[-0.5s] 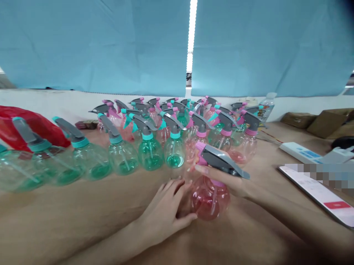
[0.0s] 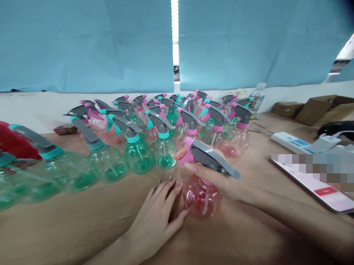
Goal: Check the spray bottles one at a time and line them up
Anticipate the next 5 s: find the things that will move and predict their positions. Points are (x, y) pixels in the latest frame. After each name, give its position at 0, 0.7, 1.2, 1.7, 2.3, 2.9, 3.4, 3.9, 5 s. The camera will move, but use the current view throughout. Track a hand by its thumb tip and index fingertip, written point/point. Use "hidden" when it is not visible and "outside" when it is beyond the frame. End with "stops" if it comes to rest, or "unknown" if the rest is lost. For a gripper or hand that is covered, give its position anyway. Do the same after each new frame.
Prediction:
right hand: (186, 168)/(178, 161) (182, 171)/(172, 164) (186, 170)/(185, 170) (185, 168)/(180, 162) (187, 169)/(202, 174) (184, 173)/(170, 152) (183, 173)/(167, 151) (181, 171)/(170, 152) (188, 168)/(195, 164)

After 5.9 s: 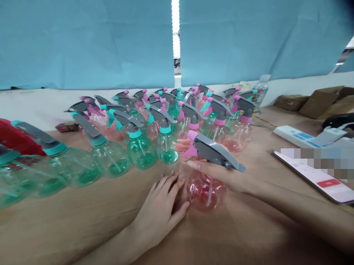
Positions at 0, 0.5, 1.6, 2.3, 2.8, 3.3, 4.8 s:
right hand: (186, 163)/(176, 155) (186, 163)/(180, 164) (187, 159)/(185, 159) (189, 158)/(187, 156) (188, 160)/(178, 142) (186, 159)/(175, 137) (190, 156)/(198, 159)

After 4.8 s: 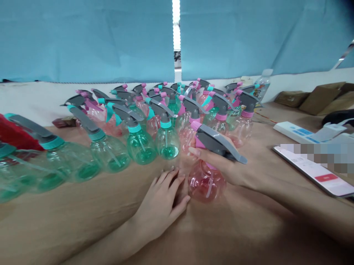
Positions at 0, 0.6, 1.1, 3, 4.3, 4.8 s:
pink spray bottle with grey trigger head: (207, 175) (205, 174) (206, 175) hidden (256, 128) (256, 128)
left hand: (186, 197)/(185, 179) (187, 197)/(185, 180) (187, 195)/(185, 179) (257, 177)/(259, 166) (255, 172)/(261, 165) (143, 210)/(153, 198)
right hand: (192, 150)/(199, 153) (186, 150)/(185, 141) (188, 161)/(186, 146) unknown

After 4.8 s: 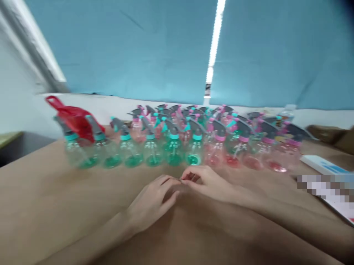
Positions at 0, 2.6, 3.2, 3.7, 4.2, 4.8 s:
green spray bottle with grey trigger head: (80, 150) (124, 187) (213, 179) (238, 169) (235, 169) (234, 168)
left hand: (176, 192)/(183, 187) (132, 197)/(121, 177) (217, 206)/(204, 177) (209, 194)/(210, 180) (210, 196)/(212, 182) (211, 197)/(212, 182)
right hand: (186, 182)/(183, 183) (106, 187)/(119, 156) (204, 152)/(201, 150) (228, 152)/(228, 152) (228, 155)/(225, 158) (227, 154)/(221, 152)

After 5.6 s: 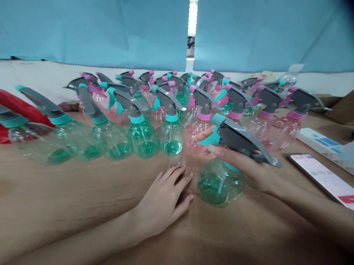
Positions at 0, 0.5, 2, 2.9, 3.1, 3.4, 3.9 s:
right hand: (209, 147)/(199, 143) (210, 149)/(200, 136) (208, 153)/(207, 158) (213, 150)/(205, 150) (210, 150)/(198, 141) (210, 155)/(201, 140) (209, 153)/(202, 139)

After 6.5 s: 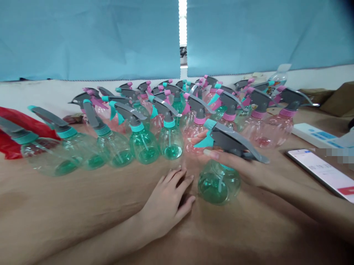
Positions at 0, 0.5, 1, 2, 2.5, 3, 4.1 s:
right hand: (205, 153)/(199, 146) (205, 155)/(199, 144) (204, 153)/(199, 143) (209, 153)/(213, 155) (206, 154)/(204, 155) (204, 153)/(195, 145) (204, 154)/(206, 158)

